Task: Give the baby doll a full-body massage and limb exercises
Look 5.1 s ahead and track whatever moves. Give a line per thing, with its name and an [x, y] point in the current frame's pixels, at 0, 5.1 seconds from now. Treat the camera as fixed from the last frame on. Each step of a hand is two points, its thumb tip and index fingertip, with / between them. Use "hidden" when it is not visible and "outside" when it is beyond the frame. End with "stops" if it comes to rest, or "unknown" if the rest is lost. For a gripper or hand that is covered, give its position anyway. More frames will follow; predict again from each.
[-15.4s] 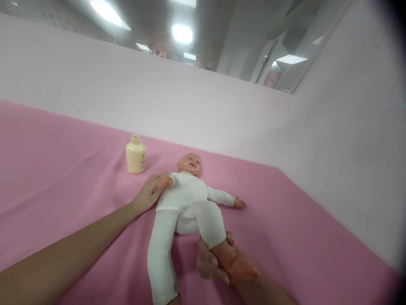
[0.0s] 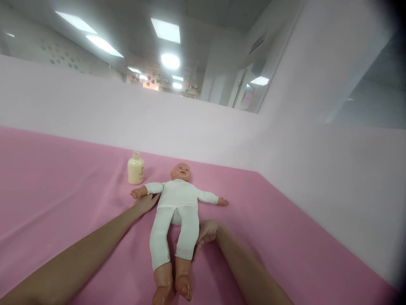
left hand: [161, 194]/[158, 194] [160, 213]/[162, 230]
right hand: [192, 242]/[188, 243] [193, 196]/[191, 190]

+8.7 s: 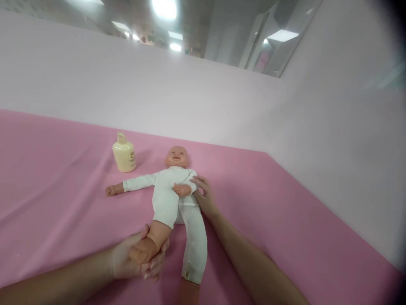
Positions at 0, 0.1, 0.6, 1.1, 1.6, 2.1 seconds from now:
left hand: [157, 224]/[166, 247] [158, 222]/[169, 242] outside [151, 210]/[156, 239] [145, 209]/[158, 230] [158, 289]/[152, 284]

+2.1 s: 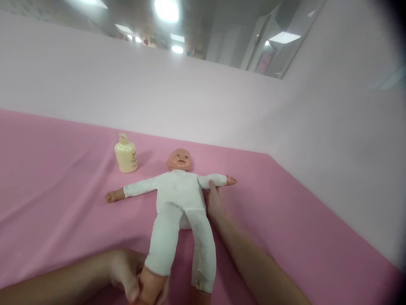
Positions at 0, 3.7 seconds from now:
left hand: [159, 295]/[153, 289] outside
right hand: [211, 179]/[214, 173] [200, 184]/[199, 177]

